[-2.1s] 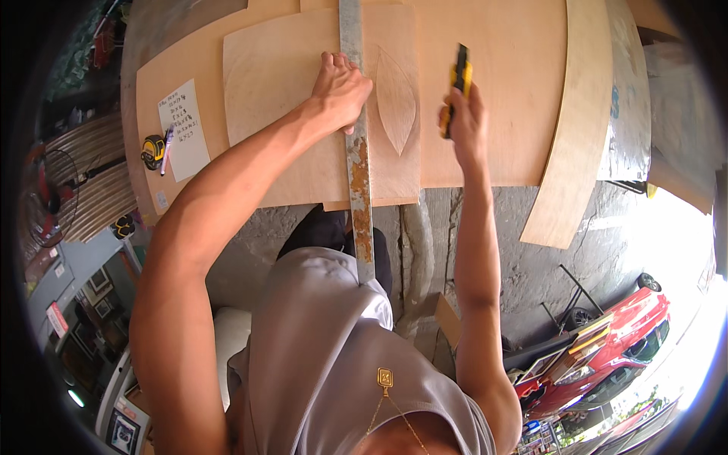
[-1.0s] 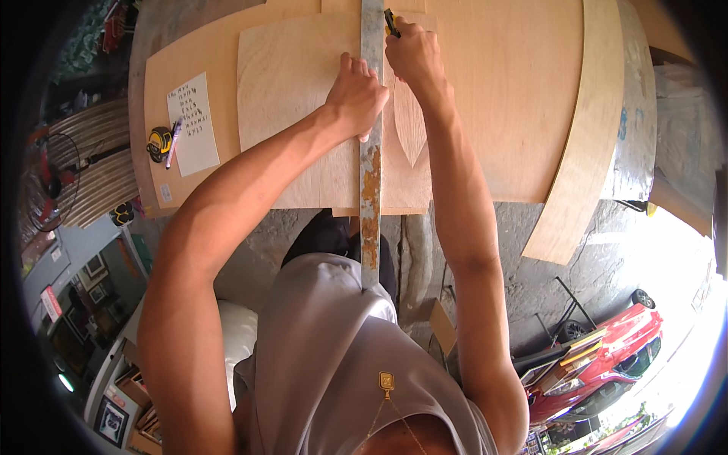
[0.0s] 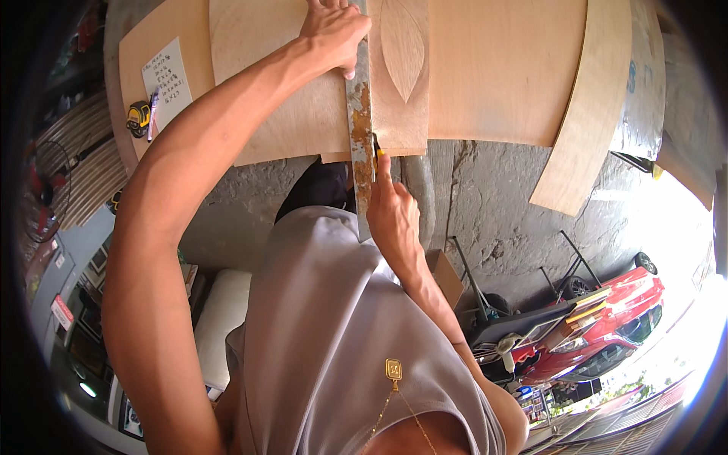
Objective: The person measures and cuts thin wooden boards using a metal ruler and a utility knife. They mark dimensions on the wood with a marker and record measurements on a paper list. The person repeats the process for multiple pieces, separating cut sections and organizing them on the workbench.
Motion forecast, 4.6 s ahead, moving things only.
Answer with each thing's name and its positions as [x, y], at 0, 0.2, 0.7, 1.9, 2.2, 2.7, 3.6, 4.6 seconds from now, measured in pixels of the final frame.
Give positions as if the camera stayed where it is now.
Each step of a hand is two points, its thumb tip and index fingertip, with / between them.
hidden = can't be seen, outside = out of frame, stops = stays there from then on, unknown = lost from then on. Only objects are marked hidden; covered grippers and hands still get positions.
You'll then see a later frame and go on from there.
yellow and black utility knife: [379, 157] [380, 180] [427, 33] [457, 37] outside outside [374, 5] [377, 80]
long rusty metal ruler: [358, 91] [359, 92] [358, 83] outside stops
left hand: [340, 77]/[346, 31] [339, 75]/[347, 28] [338, 74]/[347, 7] [344, 18]/outside [345, 19]/outside [346, 21]/outside [348, 17]/outside [344, 18]/outside
right hand: [377, 189]/[387, 156] [379, 208]/[388, 177] [412, 50]/[427, 33] [444, 35]/[445, 42] outside outside [371, 14]/outside [376, 100]/[387, 57]

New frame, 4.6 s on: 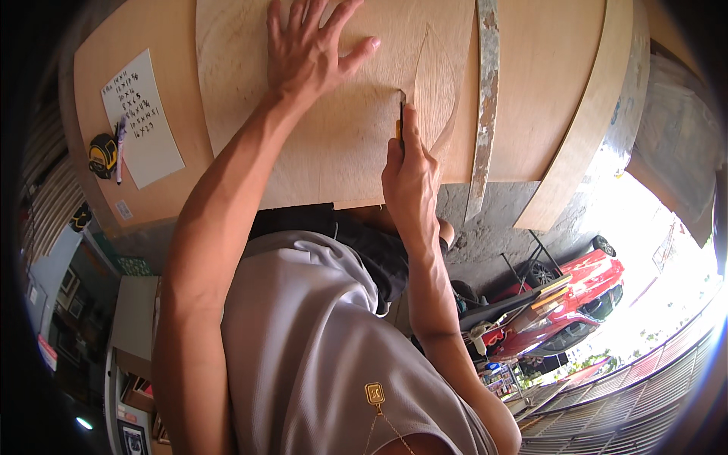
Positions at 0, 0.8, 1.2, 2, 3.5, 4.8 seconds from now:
yellow and black utility knife: [400, 127] [389, 213] [384, 230] [419, 54] [423, 24] [395, 171]
wide thin plywood board: [307, 93] [307, 93] [322, 89] [310, 90] stops
right hand: [396, 147]/[415, 104] [385, 227]/[398, 200] [372, 244]/[388, 220] [416, 33]/[427, 28] outside [389, 180]/[401, 181]

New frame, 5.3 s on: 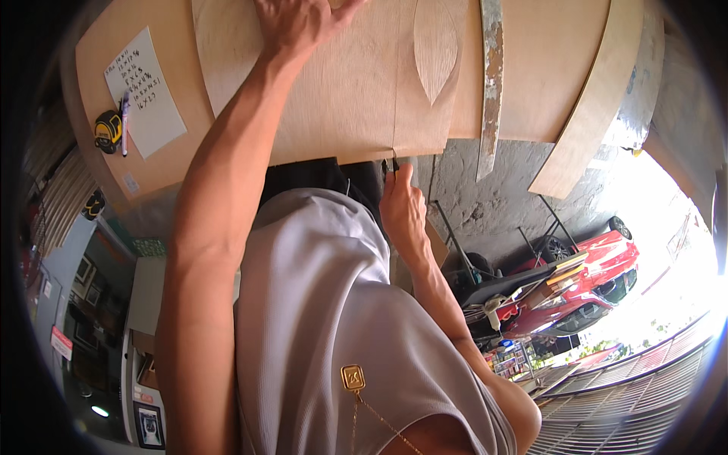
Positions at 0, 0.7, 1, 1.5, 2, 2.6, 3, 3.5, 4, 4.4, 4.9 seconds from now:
yellow and black utility knife: [396, 171] [419, 6] outside outside [419, 6] [397, 139] [419, 196] [430, 171] [441, 173] outside outside
wide thin plywood board: [307, 63] [307, 63] [307, 63] [307, 63] [307, 63] [307, 63] [305, 57] [318, 57] [312, 47] [301, 42] [314, 50]
right hand: [388, 177]/[398, 179] outside outside outside outside [391, 150]/[403, 150] [414, 181]/[422, 185] [433, 143]/[442, 150] [449, 143]/[451, 151] outside outside

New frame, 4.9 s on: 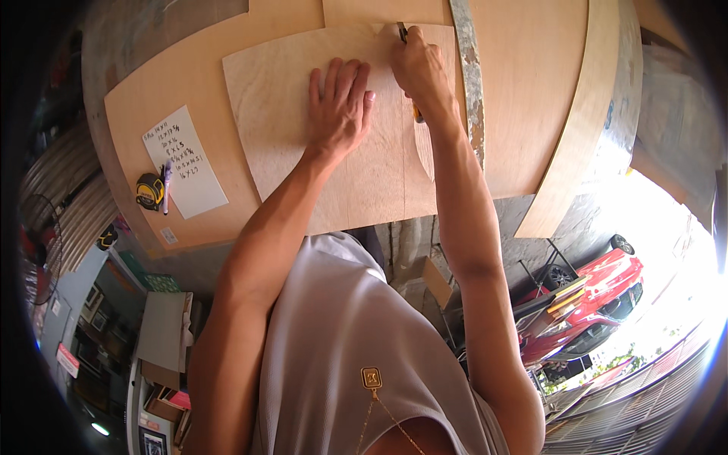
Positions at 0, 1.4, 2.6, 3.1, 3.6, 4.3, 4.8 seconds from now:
yellow and black utility knife: [409, 74] [407, 198] [417, 78] [421, 75] [415, 173] [458, 247] [511, 168]
wide thin plywood board: [324, 131] [324, 131] [324, 131] [324, 131] [324, 131] [325, 127] [327, 116]
left hand: [371, 92]/[366, 68] [366, 84]/[359, 60] [373, 95]/[369, 71] [373, 87]/[370, 64] [371, 92]/[364, 67] [363, 78]/[349, 48] [298, 194]/[254, 175]
right hand: [401, 41]/[407, 44] [404, 201]/[413, 199] [403, 49]/[412, 53] [408, 47]/[414, 56] [405, 145]/[416, 148] [452, 240]/[460, 238] [461, 148]/[483, 138]

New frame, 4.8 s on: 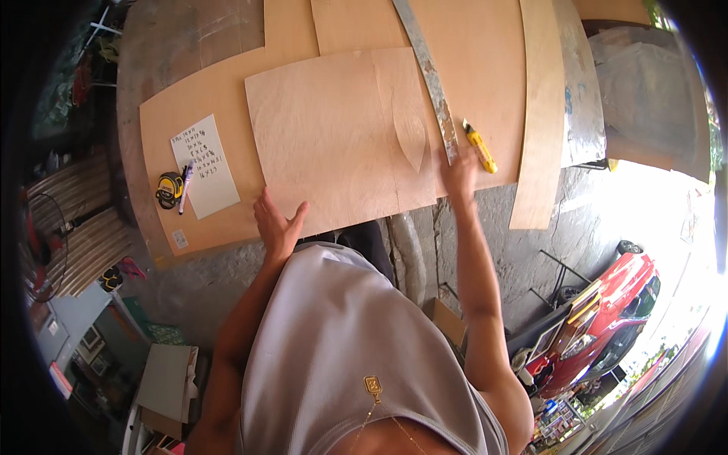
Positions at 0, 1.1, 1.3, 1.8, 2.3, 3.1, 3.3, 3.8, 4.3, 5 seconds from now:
wide thin plywood board: [324, 142] [300, 130] [304, 121] [280, 136] [221, 213] [445, 257] [468, 323] [449, 343] [446, 325] [449, 321]
narrow plywood offcut with oval grain: [411, 127] [458, 133] [498, 180] [467, 260] [414, 215] [414, 158] [414, 145] stops
left hand: [302, 203]/[263, 187] [258, 168]/[256, 169] [245, 153]/[247, 155] [214, 169]/[216, 165] [182, 270]/[179, 257] [422, 273]/[416, 265] [463, 306]/[459, 301] [401, 285]/[397, 273] [380, 329]/[374, 326] [367, 326]/[361, 324]
right hand: [440, 150]/[457, 139] [476, 176]/[473, 174] [500, 223]/[494, 229] [462, 298]/[457, 294] [429, 248]/[424, 248] [499, 321]/[515, 316] [487, 348]/[500, 341] [454, 352]/[456, 348] [452, 332]/[451, 328] [434, 325]/[437, 323]

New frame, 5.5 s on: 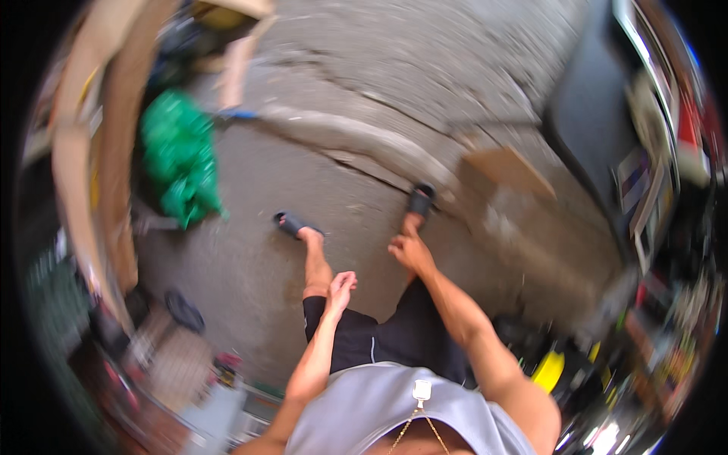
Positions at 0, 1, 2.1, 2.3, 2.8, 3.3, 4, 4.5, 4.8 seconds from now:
wide thin plywood board: [506, 173] [506, 173] [506, 173] [506, 173] [507, 172] [503, 177] [501, 186] [474, 190] [329, 243]
white and purple marker: [88, 279] [88, 279] [357, 256] [457, 233] [521, 186] [514, 189] [516, 195] [483, 218] [376, 250]
left hand: [351, 274]/[354, 272] [109, 288]/[111, 291] [278, 279]/[287, 278] [294, 265]/[294, 263] [398, 275]/[395, 272] [339, 281]/[337, 281] [351, 286]/[350, 286] [372, 268]/[353, 251] [309, 259]/[291, 237]
right hand: [389, 249]/[392, 241] [249, 226]/[258, 218] [330, 257]/[343, 256] [450, 225]/[461, 224] [513, 185]/[525, 180] [505, 189]/[517, 184] [517, 196]/[519, 192] [484, 211]/[485, 206] [340, 255]/[330, 256]

